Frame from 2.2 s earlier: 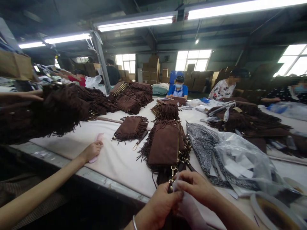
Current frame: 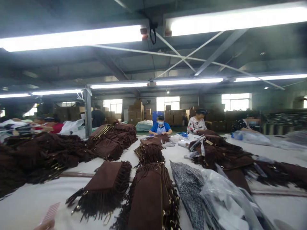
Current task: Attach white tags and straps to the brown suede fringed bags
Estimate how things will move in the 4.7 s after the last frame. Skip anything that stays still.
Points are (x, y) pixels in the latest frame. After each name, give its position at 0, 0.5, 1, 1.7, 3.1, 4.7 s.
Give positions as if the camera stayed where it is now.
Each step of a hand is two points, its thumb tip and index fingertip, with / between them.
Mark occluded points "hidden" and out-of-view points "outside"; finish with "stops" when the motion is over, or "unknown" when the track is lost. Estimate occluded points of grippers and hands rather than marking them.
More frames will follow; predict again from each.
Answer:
left hand: (162, 189)/(164, 186) outside outside outside outside unknown

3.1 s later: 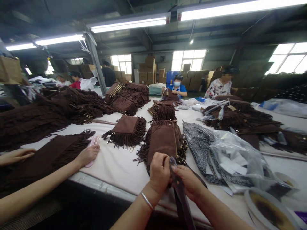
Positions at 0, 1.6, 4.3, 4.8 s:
brown strap with gold clasp: (178, 188) (162, 197) (174, 174) (170, 182)
right hand: (171, 166)/(172, 171) (176, 180)/(169, 180) (257, 190)/(258, 197) (168, 183)/(173, 194)

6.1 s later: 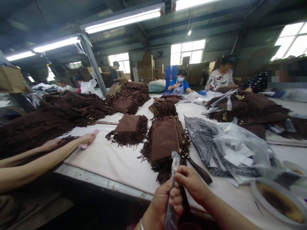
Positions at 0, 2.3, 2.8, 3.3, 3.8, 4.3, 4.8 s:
brown strap with gold clasp: (173, 188) hidden hidden hidden (159, 160) (154, 166) (156, 166)
brown suede fringed bag: (164, 141) (170, 137) stops
translucent white wrapping slip: (176, 160) hidden hidden hidden (160, 158) (156, 162) (157, 162)
translucent white wrapping slip: hidden hidden hidden (233, 152) (218, 153) (179, 172) (177, 169)
right hand: (174, 176)/(177, 181) (178, 168)/(178, 175) (223, 158)/(218, 160) (240, 152)/(237, 154) (220, 153)/(215, 146) (179, 166)/(177, 170) (178, 167)/(181, 177)

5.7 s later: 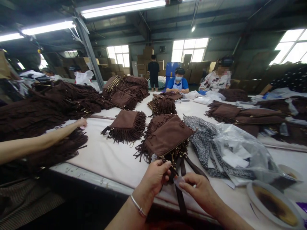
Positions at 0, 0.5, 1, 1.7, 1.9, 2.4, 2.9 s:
brown strap with gold clasp: (153, 160) (154, 163) (141, 187) (138, 192) (142, 186) (143, 183) (143, 183)
translucent white wrapping slip: (179, 181) (177, 177) (167, 174) (166, 172) (167, 172) (168, 174) (164, 175)
left hand: (172, 162)/(169, 166) (172, 164)/(168, 169) (158, 167)/(160, 163) (159, 168)/(159, 166) (163, 167)/(165, 170) (164, 162)/(165, 165) (163, 163)/(163, 169)
right hand: (180, 183)/(184, 190) (175, 178)/(174, 181) (166, 165)/(165, 170) (163, 160)/(165, 171) (164, 159)/(167, 170) (169, 163)/(166, 166) (167, 165)/(162, 169)

